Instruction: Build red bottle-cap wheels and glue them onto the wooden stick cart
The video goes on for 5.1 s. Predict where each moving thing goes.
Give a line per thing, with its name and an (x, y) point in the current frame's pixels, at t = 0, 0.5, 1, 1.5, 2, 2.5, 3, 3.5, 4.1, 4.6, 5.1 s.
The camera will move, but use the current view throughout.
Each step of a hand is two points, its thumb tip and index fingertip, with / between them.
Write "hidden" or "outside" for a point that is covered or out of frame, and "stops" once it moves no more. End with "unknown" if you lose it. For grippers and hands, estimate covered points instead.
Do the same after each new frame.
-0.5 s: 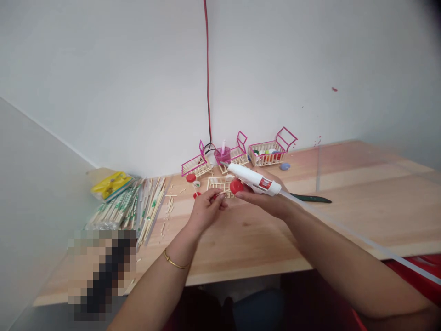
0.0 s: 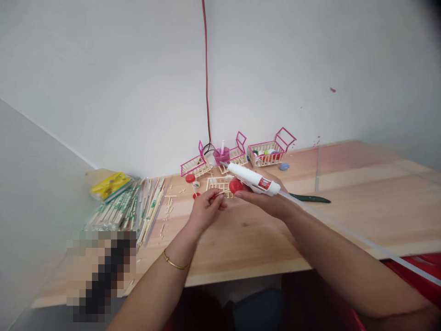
white hot glue gun: (255, 180) (257, 178) (256, 178) (256, 177) (257, 177) (255, 178) (252, 179) (250, 178) (248, 180) (246, 182) (244, 183)
stick axle with red bottle-cap wheels: (227, 191) (228, 189) (227, 189) (227, 189) (228, 189) (228, 192) (230, 197) (236, 196) (234, 199) (233, 199) (230, 197)
left hand: (225, 195)/(225, 196) (228, 197)/(227, 192) (228, 196)/(226, 190) (227, 197)/(224, 187) (227, 199)/(224, 188) (230, 197)/(231, 194) (236, 208)/(239, 205) (241, 215)/(238, 202) (240, 210)/(238, 205) stops
right hand: (236, 193)/(241, 181) (237, 189)/(243, 179) (237, 189)/(242, 178) (237, 188)/(242, 178) (238, 187)/(245, 179) (238, 191)/(242, 179) (234, 195)/(231, 188) (233, 196)/(233, 191) (233, 197)/(233, 193) (232, 198)/(232, 191) (232, 200)/(232, 186)

